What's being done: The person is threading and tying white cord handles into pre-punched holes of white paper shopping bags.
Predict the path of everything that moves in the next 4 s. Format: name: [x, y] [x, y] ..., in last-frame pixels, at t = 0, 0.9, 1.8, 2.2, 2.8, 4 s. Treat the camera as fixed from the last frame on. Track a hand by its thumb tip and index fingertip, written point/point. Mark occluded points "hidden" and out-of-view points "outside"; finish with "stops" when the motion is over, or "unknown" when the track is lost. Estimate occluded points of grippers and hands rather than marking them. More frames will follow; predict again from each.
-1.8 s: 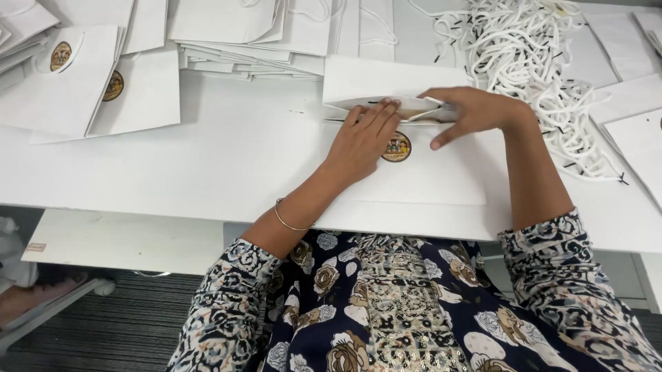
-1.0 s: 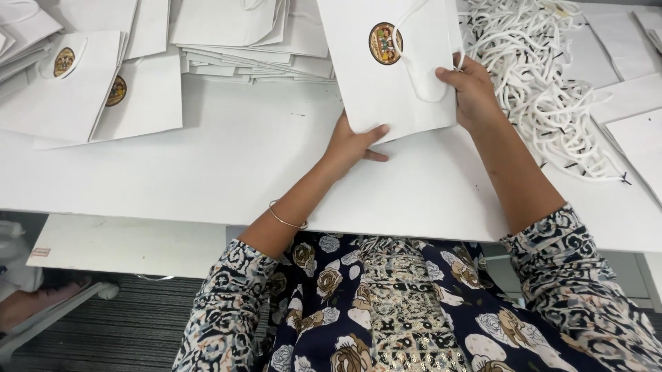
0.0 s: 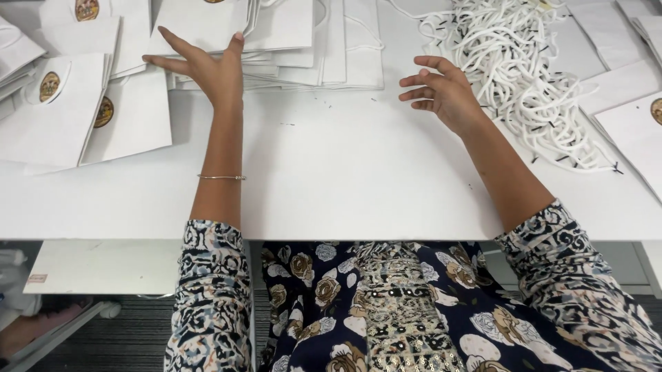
left hand: [236, 34]/[156, 28] [453, 198]/[454, 162] [444, 211]/[465, 184] [427, 223]/[447, 206] [429, 214]/[441, 214] [448, 220]/[469, 197]
right hand: [425, 67]/[417, 58] [608, 119]/outside outside outside outside outside

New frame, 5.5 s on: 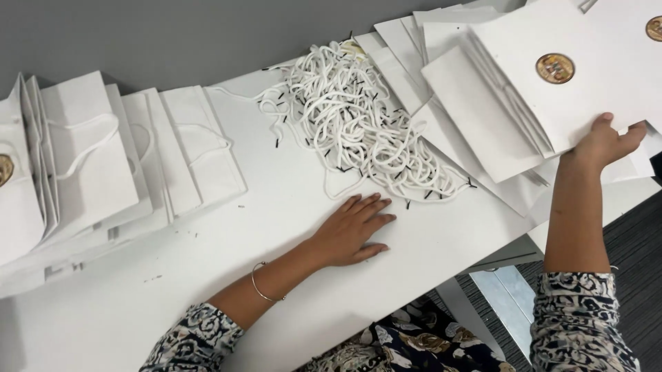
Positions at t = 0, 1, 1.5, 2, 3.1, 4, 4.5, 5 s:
stack of white paper bags: [517, 98] [529, 343] stops
white paper bag with round logo: [564, 72] [308, 276] [313, 270] [309, 258] stops
white cord with black tips: hidden hidden [414, 118] [328, 127] [318, 202] [303, 192] [302, 215] [289, 241]
left hand: [385, 250]/[391, 217] [276, 315]/[264, 258] [274, 293]/[270, 267] [268, 284]/[265, 263] [269, 283]/[265, 261] [267, 281]/[263, 258] [263, 280]/[265, 260] [262, 268]/[266, 260]
right hand: [606, 116]/[642, 112] [412, 125]/[411, 119] [405, 104]/[413, 105] [333, 118]/[329, 110] [347, 179]/[333, 168] [285, 209]/[294, 189] [284, 219]/[294, 212] [265, 254]/[257, 253]

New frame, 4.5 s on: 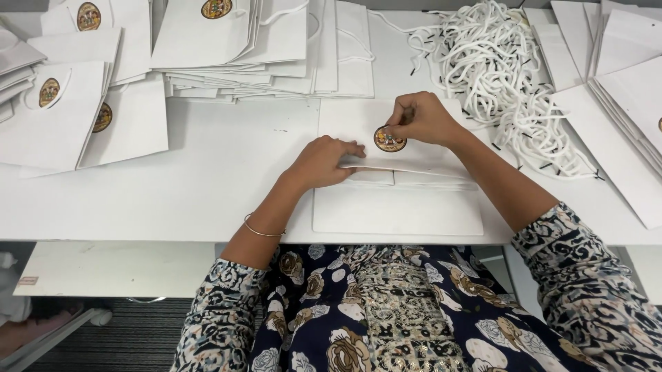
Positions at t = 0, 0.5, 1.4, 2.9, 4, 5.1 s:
white cord with black tips: [405, 131] [390, 142] [388, 146] [398, 138] [407, 165] [405, 144]
left hand: [355, 171]/[360, 158] [358, 160]/[361, 159] [358, 159]/[354, 156] [357, 160]/[354, 154] [365, 180]/[397, 148] [392, 165]/[397, 163]
right hand: [388, 130]/[399, 127] [367, 146]/[361, 143] [367, 148]/[359, 143] [394, 119]/[392, 115] [406, 157]/[403, 150] [425, 138]/[416, 135]

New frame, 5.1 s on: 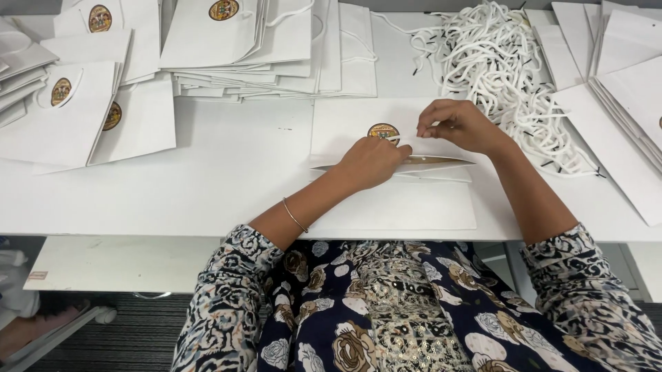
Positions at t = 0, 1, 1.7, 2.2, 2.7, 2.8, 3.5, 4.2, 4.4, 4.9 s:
white paper bag with round logo: [393, 165] [385, 171] [386, 170] [383, 172] [382, 171] [382, 171] [385, 168] [385, 174] [384, 184] [388, 175]
white cord with black tips: [409, 137] [405, 150] [403, 149] [403, 149] [400, 148] [402, 148] [428, 137] [428, 143] [420, 142] hidden
left hand: [396, 158]/[401, 156] [400, 157]/[390, 160] [400, 152]/[380, 161] [399, 154]/[381, 160] [398, 154]/[383, 157] [400, 153]/[382, 158] [399, 151]/[383, 156] [382, 167]/[376, 162] [383, 155]/[381, 156] [372, 141]/[365, 132]
right hand: [428, 132]/[420, 129] [418, 149]/[416, 151] [419, 162]/[410, 149] [417, 154]/[414, 154] [409, 149]/[403, 147] [409, 146]/[404, 142] [427, 118]/[430, 112] [424, 130]/[424, 128] [438, 176]/[411, 141] [423, 148]/[411, 135]

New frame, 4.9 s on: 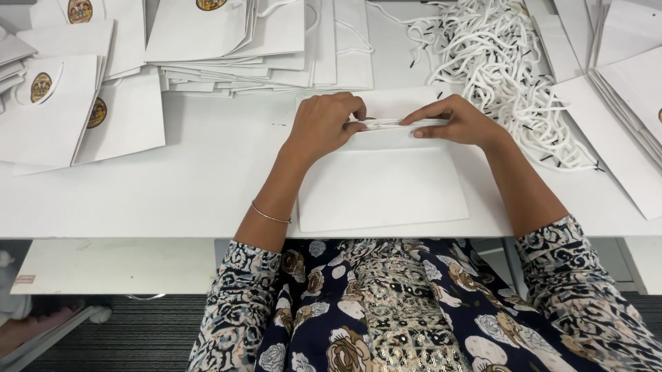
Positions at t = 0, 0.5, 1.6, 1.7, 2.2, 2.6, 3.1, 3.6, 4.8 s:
white cord with black tips: hidden hidden [455, 73] [422, 111] [375, 179] [371, 171] [396, 156] stops
left hand: [364, 131]/[356, 121] [352, 132]/[352, 132] [352, 129]/[346, 119] [354, 131]/[347, 120] [352, 130]/[345, 123] [354, 132]/[344, 122] [342, 134]/[342, 119] [343, 134]/[346, 119] [346, 118]/[350, 117]
right hand: [416, 137]/[403, 123] [416, 134]/[408, 115] [465, 58]/[456, 62] [422, 94]/[415, 102] [404, 153]/[408, 151] [367, 149]/[380, 142] [349, 143]/[348, 140] [349, 129]/[359, 134] [346, 132]/[358, 125]

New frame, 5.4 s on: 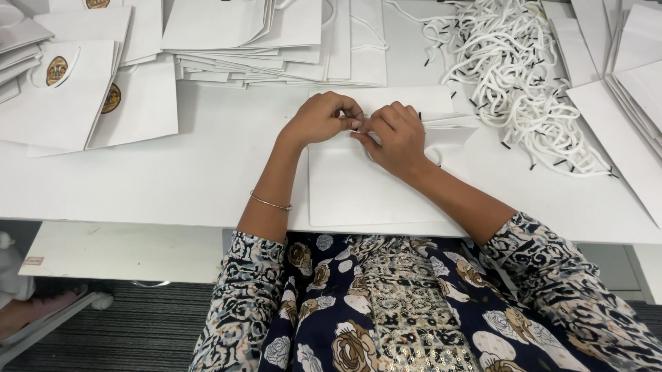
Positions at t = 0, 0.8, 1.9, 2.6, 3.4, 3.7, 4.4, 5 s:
white cord with black tips: [403, 155] [395, 137] [411, 148] [415, 143] [408, 146] [409, 146] [412, 142] [413, 140]
left hand: [358, 128]/[358, 126] [364, 107]/[355, 115] [392, 139]/[395, 110] [413, 143]/[420, 110] [417, 135]/[414, 111] [415, 132]/[411, 112] [419, 129]/[414, 119] [413, 130]/[408, 127]
right hand: [352, 135]/[367, 132] [378, 138]/[385, 139] [446, 174]/[434, 161] [433, 125]/[434, 118] [431, 127]/[430, 121] [427, 127]/[430, 121] [423, 128]/[433, 119] [424, 137]/[423, 121]

